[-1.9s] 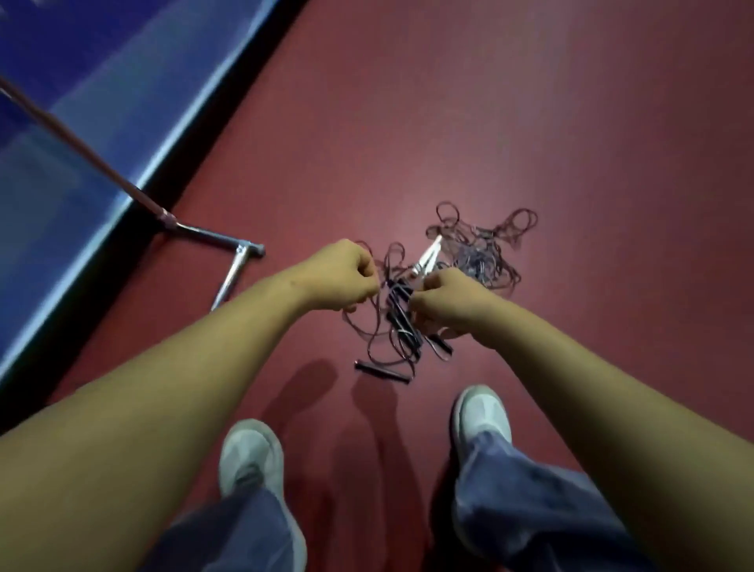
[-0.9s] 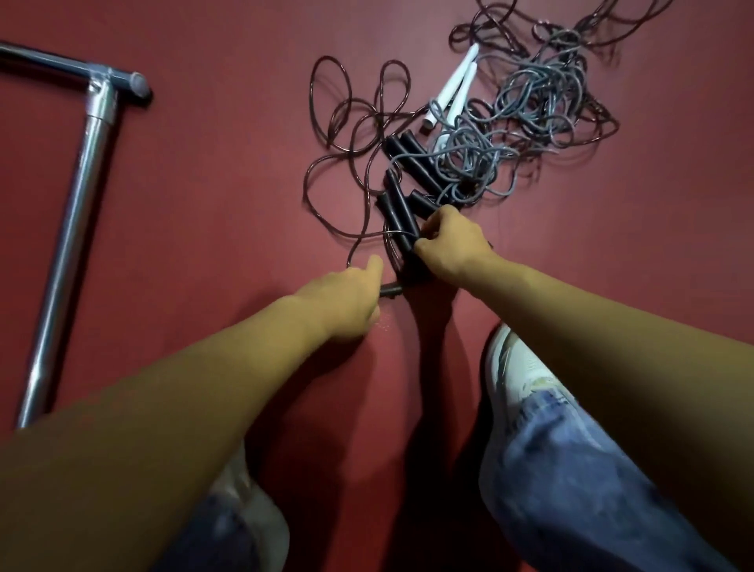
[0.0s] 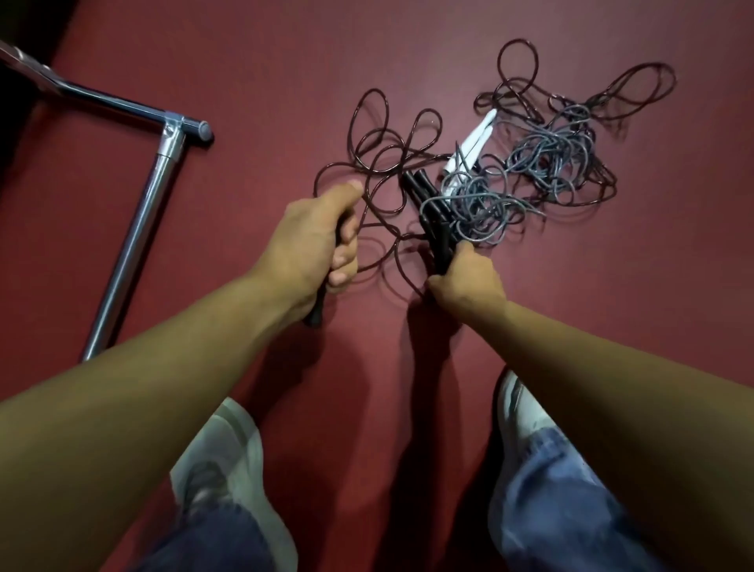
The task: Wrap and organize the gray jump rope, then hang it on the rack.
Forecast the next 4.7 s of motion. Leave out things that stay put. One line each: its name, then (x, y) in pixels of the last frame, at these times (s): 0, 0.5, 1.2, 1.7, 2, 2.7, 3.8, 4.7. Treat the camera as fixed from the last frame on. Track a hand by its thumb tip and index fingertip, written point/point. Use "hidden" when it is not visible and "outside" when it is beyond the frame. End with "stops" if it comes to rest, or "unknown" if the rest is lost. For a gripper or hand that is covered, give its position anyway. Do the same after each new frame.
gray jump rope with black handles: (467, 217) (477, 206) (473, 217) (467, 229) (469, 232) (508, 176) hidden hidden
dark brown jump rope with slim black handles: (368, 212) (385, 190) (380, 225) (376, 237) (380, 305) stops
left hand: (361, 185)/(347, 233) (375, 167)/(363, 206) (395, 306)/(386, 309) (397, 293)/(393, 295) (414, 254)/(411, 250) (500, 213)/(502, 150) unknown
right hand: (435, 279)/(454, 262) (467, 235)/(478, 243) (463, 274)/(460, 269) (435, 297)/(451, 283) (479, 233)/(527, 238) (550, 159)/(548, 132) unknown

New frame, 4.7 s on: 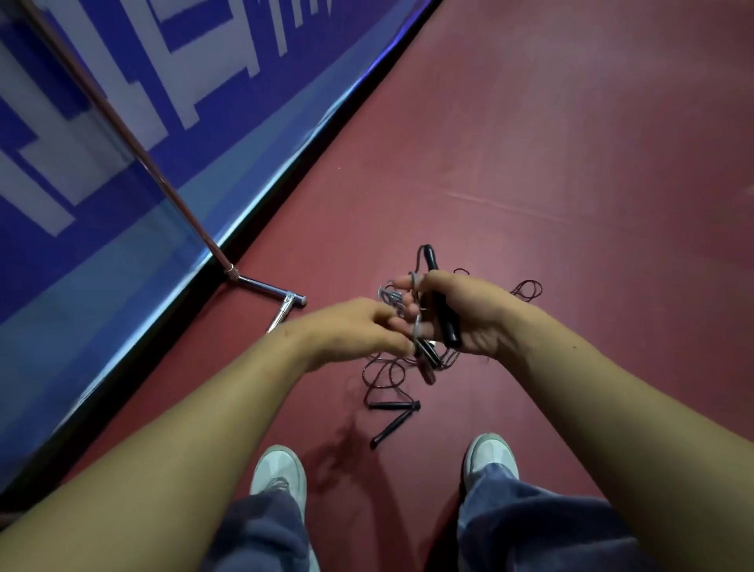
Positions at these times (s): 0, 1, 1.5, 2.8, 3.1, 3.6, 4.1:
gray jump rope with black handles: (429, 309) (382, 311) (415, 244) (402, 307) (421, 283) (436, 281) (435, 275)
left hand: (408, 349)/(401, 350) (348, 314)/(364, 265) (370, 312)/(350, 347) (365, 336)/(377, 282) (383, 257)/(397, 280) (423, 307)/(422, 331) (440, 328)/(427, 327)
right hand: (408, 292)/(390, 286) (369, 314)/(368, 312) (408, 226)/(410, 219) (387, 298)/(378, 294) (404, 265)/(397, 268) (417, 265)/(407, 268) (413, 268)/(405, 282)

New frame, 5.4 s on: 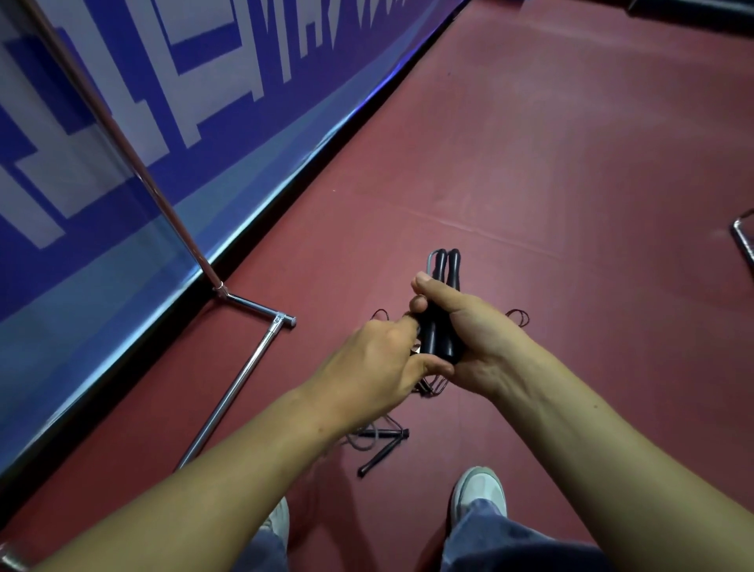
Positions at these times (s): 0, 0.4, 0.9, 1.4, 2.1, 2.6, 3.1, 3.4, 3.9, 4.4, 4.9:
gray jump rope with black handles: (441, 313) (451, 289) (461, 298) (432, 325) (414, 329) (445, 347) (413, 366) (455, 310) (440, 390) (436, 341) (448, 315)
left hand: (453, 358)/(418, 345) (445, 347)/(425, 347) (425, 369)/(392, 388) (421, 346)/(394, 348) (395, 325)/(390, 338) (433, 388)/(405, 402) (425, 335)/(390, 344) (440, 347)/(437, 387) (414, 371)/(383, 377) (415, 339)/(407, 360) (419, 349)/(438, 381)
right hand: (410, 277)/(413, 289) (429, 278)/(427, 278) (445, 287)/(452, 295) (418, 311)/(439, 350) (413, 374)/(420, 373) (463, 364)/(459, 356) (410, 400)/(422, 392) (448, 349)/(442, 305) (467, 405)/(455, 393) (438, 381)/(445, 360) (426, 336)/(456, 331)

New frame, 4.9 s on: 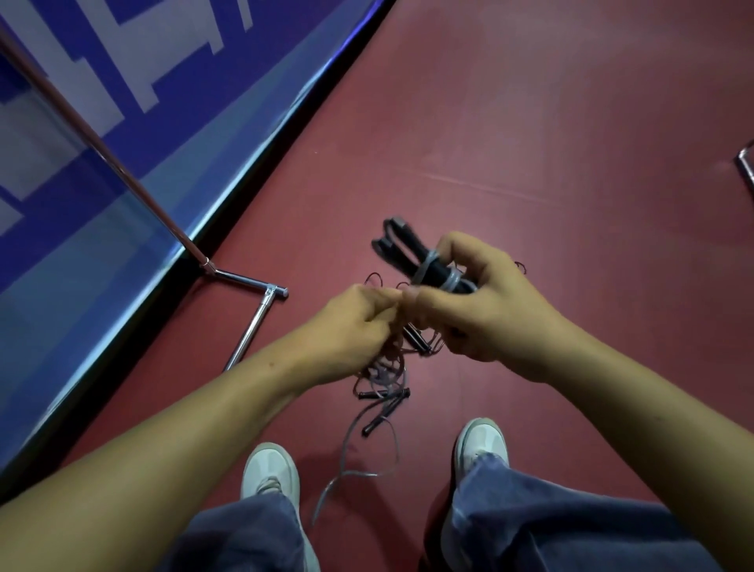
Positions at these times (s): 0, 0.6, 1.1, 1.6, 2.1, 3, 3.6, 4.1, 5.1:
gray jump rope with black handles: (429, 267) (420, 281) (494, 184) (446, 214) (429, 222) (389, 342) (444, 311) (415, 301) (393, 332)
left hand: (403, 306)/(423, 336) (354, 392)/(348, 388) (370, 349)/(347, 370) (322, 398)/(329, 348) (432, 276)/(446, 274) (392, 311)/(373, 304) (394, 328)/(371, 336) (400, 288)/(379, 334) (391, 314)/(378, 334)
right hand: (406, 290)/(438, 282) (404, 302)/(429, 293) (474, 195)/(490, 189) (434, 228)/(453, 223) (415, 243)/(434, 241) (400, 376)/(386, 342) (460, 330)/(459, 313) (414, 338)/(420, 304) (395, 366)/(397, 311)

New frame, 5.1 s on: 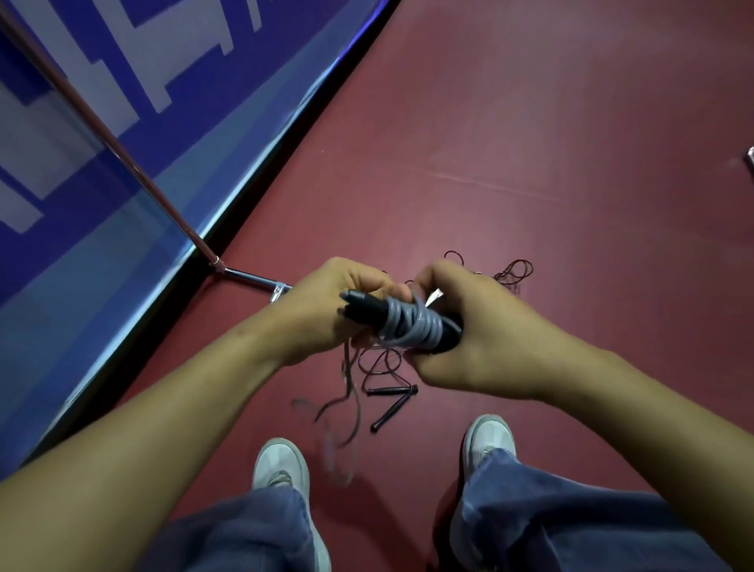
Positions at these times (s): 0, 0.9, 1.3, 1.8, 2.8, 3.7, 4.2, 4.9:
gray jump rope with black handles: (410, 324) (432, 331) (431, 305) (444, 281) (472, 225) (456, 261) (446, 273) (448, 292)
left hand: (408, 307)/(395, 326) (404, 293)/(406, 292) (401, 286)/(392, 318) (398, 317)/(383, 342) (347, 362)/(350, 355) (419, 263)/(420, 298) (450, 283)/(391, 309) (441, 261)/(404, 307)
right hand: (412, 357)/(415, 304) (445, 356)/(429, 348) (432, 349)/(413, 336) (443, 306)/(425, 256) (454, 267)/(447, 221) (449, 298)/(431, 250) (446, 299)/(427, 255) (436, 341)/(416, 311)

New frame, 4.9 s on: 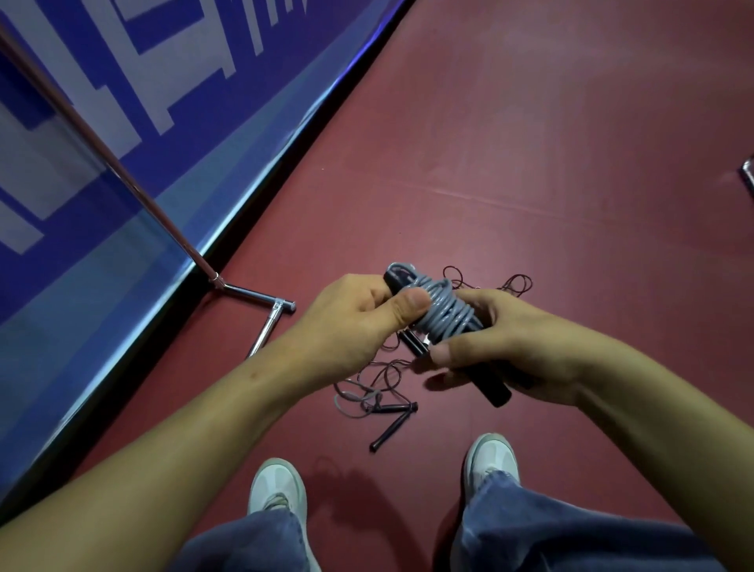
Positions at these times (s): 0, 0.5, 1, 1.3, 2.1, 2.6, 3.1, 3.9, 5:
gray jump rope with black handles: (443, 316) (440, 290) (442, 353) (398, 376) (452, 318) (406, 395) (439, 291) (443, 299) (451, 285)
left hand: (435, 286)/(399, 332) (408, 305)/(380, 341) (420, 344)/(399, 354) (403, 331)/(372, 330) (404, 325)/(385, 336) (390, 340)/(387, 335) (403, 304)/(417, 329) (358, 309)/(382, 294) (391, 257)/(419, 265)
right hand: (431, 367)/(411, 335) (424, 310)/(423, 277) (434, 373)/(430, 357) (413, 408)/(414, 388) (453, 353)/(458, 319) (421, 435)/(397, 405) (414, 333)/(410, 276) (422, 329)/(437, 301) (427, 319)/(434, 281)

